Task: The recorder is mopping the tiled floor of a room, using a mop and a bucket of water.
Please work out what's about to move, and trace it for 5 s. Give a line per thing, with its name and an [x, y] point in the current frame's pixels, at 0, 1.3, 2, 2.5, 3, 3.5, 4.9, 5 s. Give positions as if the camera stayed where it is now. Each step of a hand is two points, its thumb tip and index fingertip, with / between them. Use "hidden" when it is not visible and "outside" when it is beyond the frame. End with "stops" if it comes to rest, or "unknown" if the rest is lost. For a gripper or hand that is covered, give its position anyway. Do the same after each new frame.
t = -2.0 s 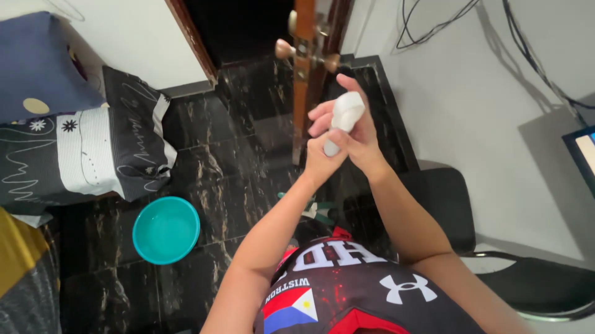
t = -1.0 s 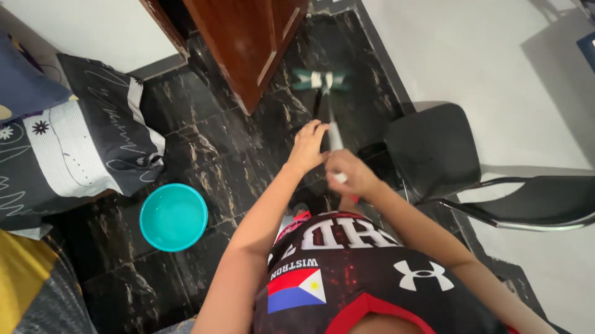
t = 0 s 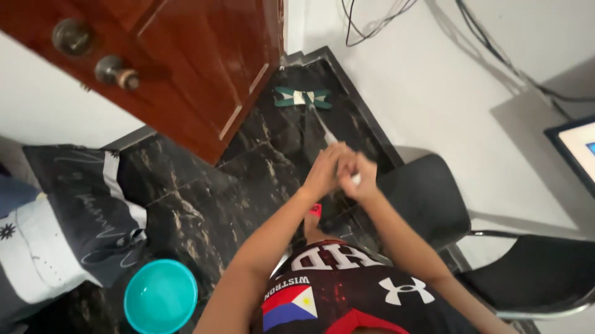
mop with green head and white handle: [325, 132] [324, 134] [348, 229] [429, 321] outside outside outside outside
left hand: [347, 170]/[346, 155] [327, 178]/[320, 170] [365, 271]/[369, 259] outside outside outside outside outside
right hand: [341, 170]/[353, 172] [295, 173]/[296, 173] [376, 257]/[376, 262] outside outside outside outside outside

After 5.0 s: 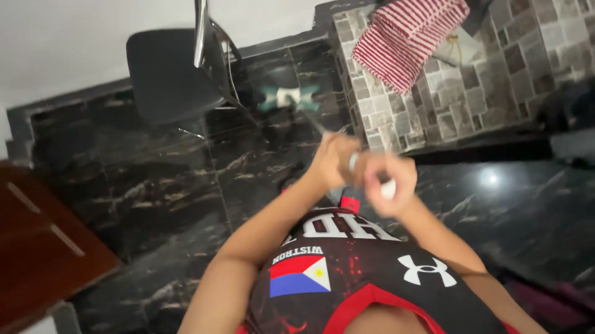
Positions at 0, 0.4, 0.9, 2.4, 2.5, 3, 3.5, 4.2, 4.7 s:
mop with green head and white handle: [322, 130] [328, 111] [326, 147] [389, 271] [397, 302] outside outside outside outside
left hand: [363, 173]/[359, 157] [363, 121]/[354, 113] [362, 150]/[354, 147] [421, 252]/[409, 246] [430, 276]/[419, 270] [413, 327]/[409, 331] [418, 306]/[411, 314] [437, 326]/[433, 331] outside
right hand: [369, 175]/[370, 177] [378, 131]/[376, 131] [379, 170]/[381, 169] [453, 328]/outside outside outside outside outside outside

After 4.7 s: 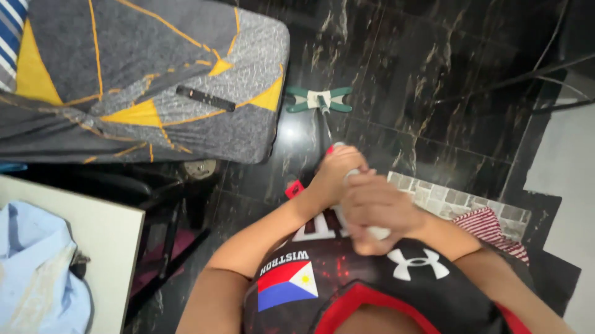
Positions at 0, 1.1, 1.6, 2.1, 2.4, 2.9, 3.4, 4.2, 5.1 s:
mop with green head and white handle: [332, 144] [266, 227] [299, 211] [326, 199] [332, 195] [375, 124] [458, 111] [549, 83] [546, 131]
left hand: [371, 178]/[361, 175] [290, 270]/[289, 264] [309, 238]/[306, 237] [329, 232]/[327, 229] [326, 227]/[322, 223] [334, 157]/[342, 153] [405, 149]/[409, 142] [453, 115]/[464, 119] [459, 150]/[472, 150]
right hand: [355, 217]/[358, 221] [245, 318]/[237, 320] [264, 268]/[267, 276] [274, 264]/[282, 271] [272, 256]/[280, 261] [305, 137]/[309, 146] [397, 111]/[401, 115] [521, 45]/[528, 56] [530, 111]/[532, 118]

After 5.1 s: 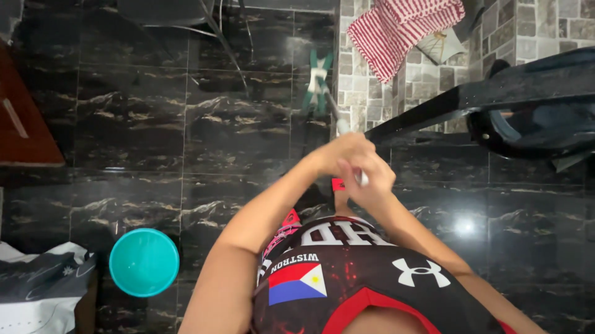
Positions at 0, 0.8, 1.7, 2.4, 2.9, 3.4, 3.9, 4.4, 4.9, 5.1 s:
mop with green head and white handle: [340, 121] [351, 79] [329, 143] outside [378, 333] outside outside outside outside outside
left hand: [363, 173]/[360, 161] [371, 108]/[377, 109] [371, 155]/[363, 149] [469, 323]/[460, 319] [396, 289]/[389, 294] [525, 319]/[517, 325] outside outside outside outside
right hand: [340, 161]/[351, 165] [363, 111]/[369, 115] [359, 174]/[363, 175] outside [428, 330]/[432, 332] outside outside outside outside outside

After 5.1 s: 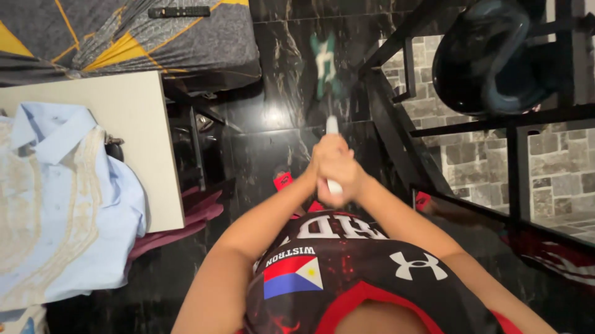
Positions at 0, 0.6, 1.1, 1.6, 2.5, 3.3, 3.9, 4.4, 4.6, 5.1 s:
mop with green head and white handle: [332, 122] [369, 110] [383, 73] [344, 96] [297, 89] outside outside outside outside outside
left hand: [352, 155]/[344, 156] [392, 160]/[388, 154] [394, 122]/[391, 113] [373, 138]/[366, 137] [337, 129]/[330, 126] outside outside outside outside outside
right hand: [324, 179]/[326, 180] [378, 158]/[382, 159] [384, 120]/[386, 122] [364, 155]/[366, 158] [318, 146]/[320, 146] outside outside outside outside outside

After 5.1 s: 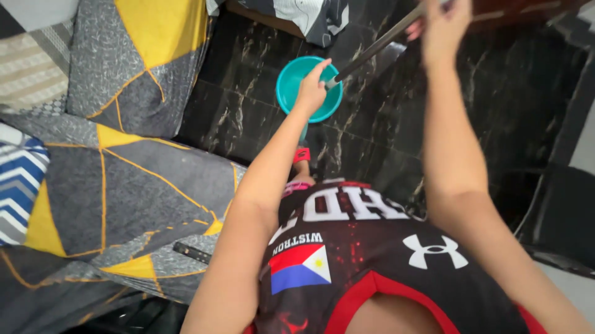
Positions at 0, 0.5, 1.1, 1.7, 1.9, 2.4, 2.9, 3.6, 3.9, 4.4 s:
mop with green head and white handle: [372, 50] [383, 4] outside outside outside outside outside [354, 19] [360, 36] [340, 54]
left hand: [320, 87]/[329, 62] [344, 62]/[349, 33] [343, 21]/[339, 1] [349, 14]/[346, 8] [335, 6]/outside [311, 19]/[304, 9] [312, 18]/[306, 14] [338, 42]/[331, 25] [342, 55]/[338, 41] [333, 61]/[330, 50]
right hand: outside outside outside outside outside outside outside [356, 6]/outside [380, 20]/[361, 23] [347, 38]/[334, 29]

